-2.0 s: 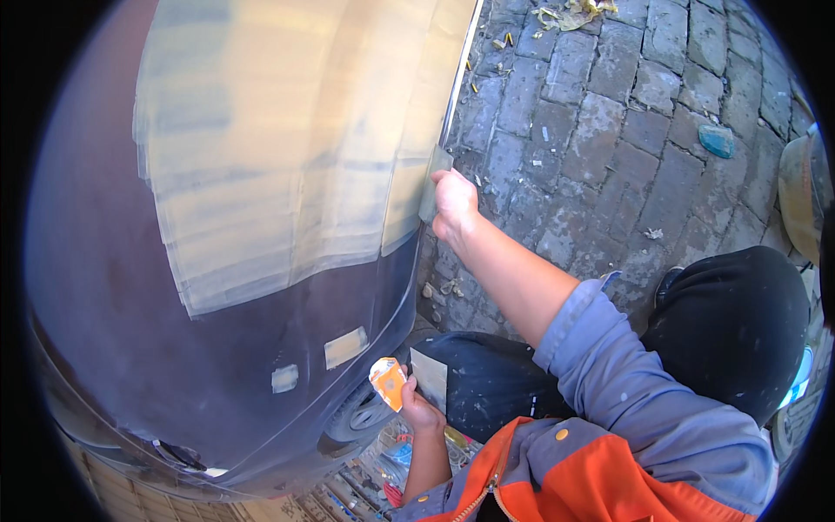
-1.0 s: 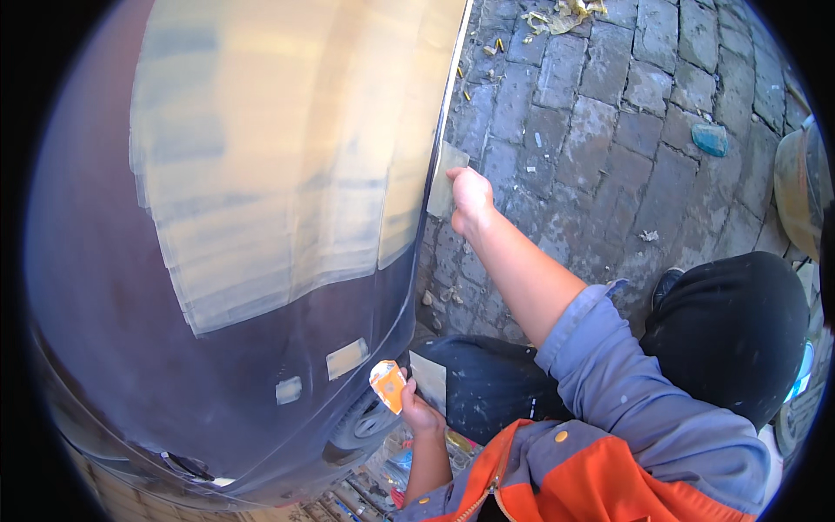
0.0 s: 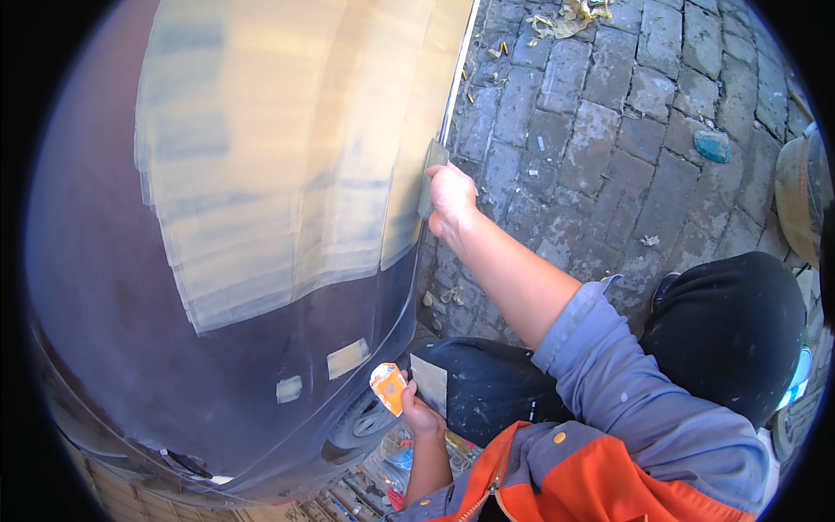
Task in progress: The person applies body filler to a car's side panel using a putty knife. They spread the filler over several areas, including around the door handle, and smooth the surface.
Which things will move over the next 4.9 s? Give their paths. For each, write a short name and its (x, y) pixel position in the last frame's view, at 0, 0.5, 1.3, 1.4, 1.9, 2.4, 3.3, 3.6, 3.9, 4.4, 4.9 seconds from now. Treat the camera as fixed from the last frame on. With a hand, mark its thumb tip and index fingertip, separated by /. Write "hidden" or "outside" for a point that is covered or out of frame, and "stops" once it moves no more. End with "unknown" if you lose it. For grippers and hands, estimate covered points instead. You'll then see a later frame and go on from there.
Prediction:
flat metal putty scraper: (432, 174) (379, 169) (447, 154) (446, 152) (427, 147) (412, 140) (448, 131) (440, 119) (412, 116) (462, 113) (454, 113)
right hand: (426, 168)/(423, 157) (382, 189)/(378, 167) (449, 144)/(443, 140) (447, 144)/(440, 138) (427, 154)/(424, 139) (409, 152)/(403, 138) (451, 124)/(442, 119) (439, 121)/(437, 111) (404, 133)/(402, 113) (460, 107)/(452, 101) (454, 102)/(456, 98)

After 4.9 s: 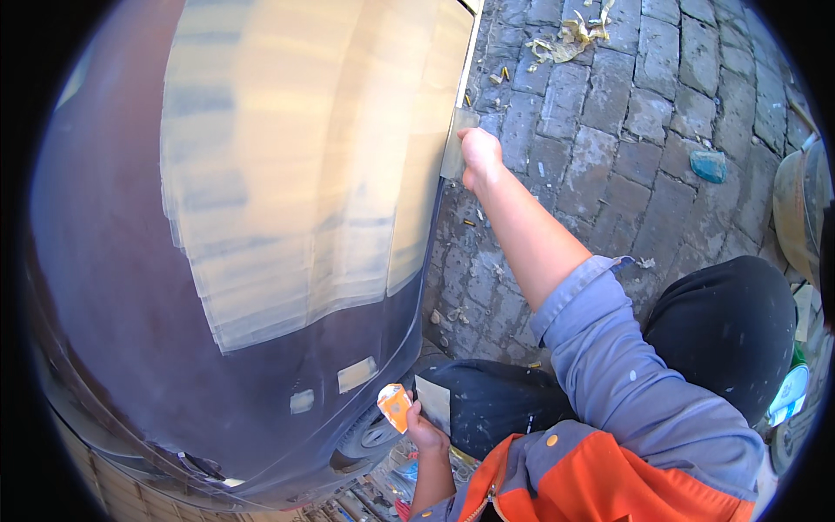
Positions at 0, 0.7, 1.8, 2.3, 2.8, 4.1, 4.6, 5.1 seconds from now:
flat metal putty scraper: (458, 142) (443, 128) (360, 248) (396, 376) (403, 359) (396, 344) (447, 283) (479, 157)
orange and white filler tube: (394, 406) (391, 402) (368, 347) (358, 369) (371, 365) (365, 376) (372, 342) (390, 336)
metal scraper with filler dabs: (434, 402) (432, 400) (427, 327) (396, 358) (384, 346) (367, 357) (395, 323) (451, 327)
left hand: (414, 405)/(411, 389) (412, 401)/(408, 386) (389, 343)/(367, 324) (373, 365)/(358, 347) (381, 363)/(361, 350) (374, 372)/(344, 359) (377, 340)/(365, 327) (416, 332)/(407, 319)
right hand: (458, 132)/(460, 127) (441, 132)/(443, 120) (376, 243)/(350, 216) (419, 390)/(383, 378) (421, 369)/(392, 354) (439, 366)/(384, 350) (449, 266)/(439, 241) (491, 142)/(485, 134)

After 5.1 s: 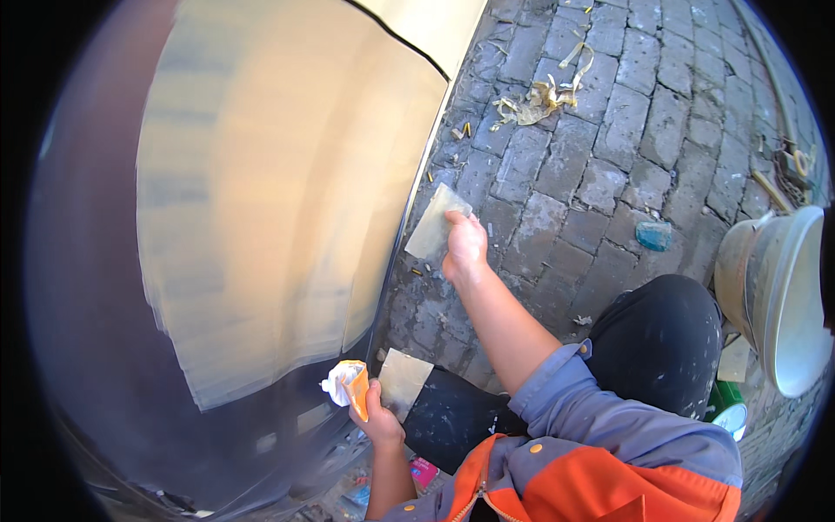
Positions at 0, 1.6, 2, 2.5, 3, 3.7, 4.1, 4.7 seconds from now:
flat metal putty scraper: (436, 223) (417, 199) (413, 190) (390, 179) (430, 189) (421, 183) (410, 166) (367, 172)
orange and white filler tube: (348, 388) (350, 373) (349, 372) stops
left hand: (372, 385)/(363, 373) (374, 376)/(368, 361) stops
right hand: (449, 210)/(444, 201) (425, 186)/(417, 182) (415, 181)/(409, 168) (383, 187)/(388, 172) (436, 177)/(426, 174) (426, 173)/(419, 166) (404, 173)/(403, 161) (370, 179)/(374, 163)

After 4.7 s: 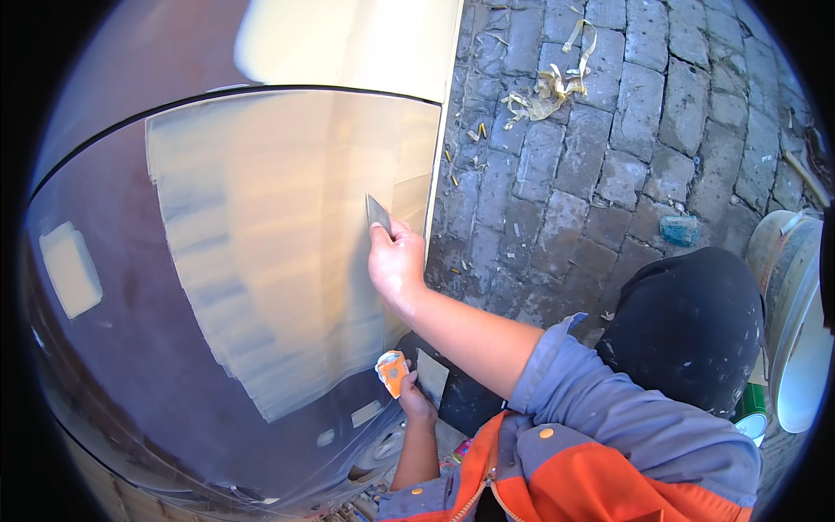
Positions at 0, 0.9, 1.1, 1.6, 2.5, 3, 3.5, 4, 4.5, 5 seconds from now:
flat metal putty scraper: (378, 215) (439, 191) (436, 190) (407, 181) (439, 179) (428, 162) (397, 174) (440, 168) (448, 155) (437, 153)
right hand: (381, 223)/(384, 204) (441, 179)/(433, 174) (438, 177)/(431, 170) (396, 194)/(401, 176) (442, 163)/(439, 159) (423, 168)/(420, 153) (386, 185)/(396, 166) (448, 155)/(443, 149) (451, 146)/(446, 143) (438, 146)/(432, 134)

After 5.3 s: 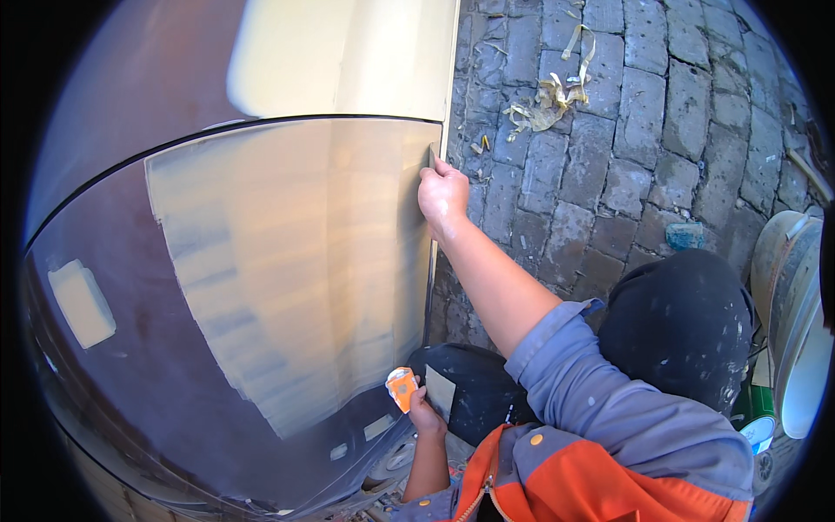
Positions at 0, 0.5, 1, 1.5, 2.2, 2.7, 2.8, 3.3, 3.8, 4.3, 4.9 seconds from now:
flat metal putty scraper: (432, 161) (401, 178) (455, 184) (440, 182) (421, 235) (395, 251) (392, 256) (416, 250) (427, 253) (398, 313) (385, 385)
orange and white filler tube: (401, 388) (401, 386) (402, 386) (404, 389) (404, 390) (404, 391) (403, 391) (404, 391) (403, 390) (403, 347) (390, 389)
metal scraper with filler dabs: (440, 391) (439, 391) (443, 390) (445, 392) (445, 392) (444, 393) (445, 393) (445, 393) (443, 390) (450, 326) (415, 379)
left hand: (420, 389)/(417, 375) (420, 388)/(417, 374) (421, 388)/(418, 374) (424, 391)/(421, 377) (424, 391)/(420, 377) (422, 392)/(419, 378) (422, 392)/(419, 377) (424, 391)/(420, 377) (423, 389)/(418, 375) (422, 343)/(404, 329) (398, 384)/(388, 373)
right hand: (425, 171)/(428, 154) (396, 193)/(401, 170) (462, 172)/(456, 166) (444, 171)/(444, 163) (418, 245)/(415, 231) (384, 264)/(398, 236) (384, 271)/(394, 242) (417, 245)/(407, 234) (428, 252)/(419, 240) (412, 315)/(395, 298) (412, 402)/(379, 388)

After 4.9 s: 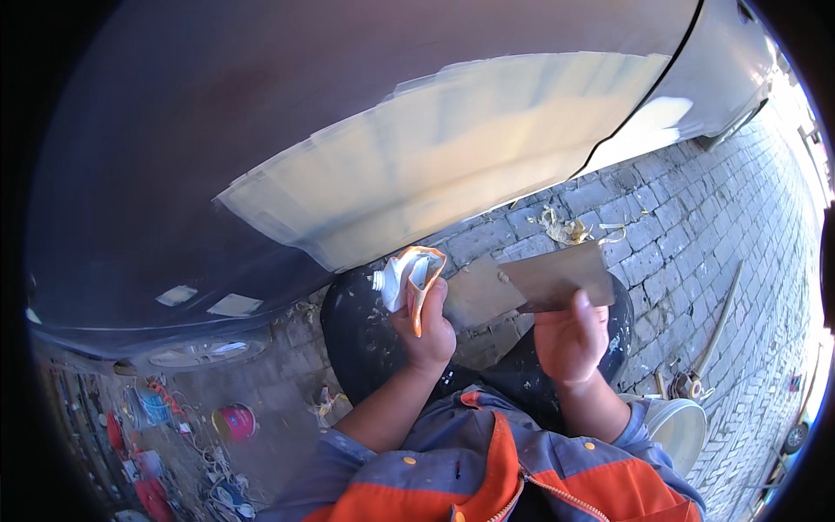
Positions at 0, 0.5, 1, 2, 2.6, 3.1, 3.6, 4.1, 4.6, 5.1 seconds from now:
flat metal putty scraper: (558, 277) (502, 318) (507, 357) (510, 374) (499, 388) (500, 383) (503, 376) (523, 377) (541, 368) (511, 364)
orange and white filler tube: (411, 281) (395, 278) (425, 278) (473, 322) (485, 330) (499, 325) (503, 318) (475, 332) (432, 282) (447, 297)
metal scraper with filler dabs: (480, 292) (464, 290) (508, 281) (499, 277) (491, 290) (505, 283) (509, 278) (502, 290) (510, 279) (494, 283)
left hand: (436, 283)/(437, 265) (425, 284)/(421, 265) (446, 289)/(444, 271) (483, 332)/(467, 309) (475, 340)/(473, 320) (488, 335)/(487, 321) (490, 329)/(491, 313) (468, 330)/(470, 318) (435, 290)/(434, 281) (467, 309)/(461, 293)
right hand: (570, 305)/(559, 275) (512, 318)/(498, 296) (495, 308)/(486, 309) (496, 324)/(486, 307) (487, 344)/(497, 334) (496, 334)/(499, 328) (499, 329)/(497, 321) (516, 313)/(501, 318) (520, 303)/(507, 318) (502, 306)/(489, 322)

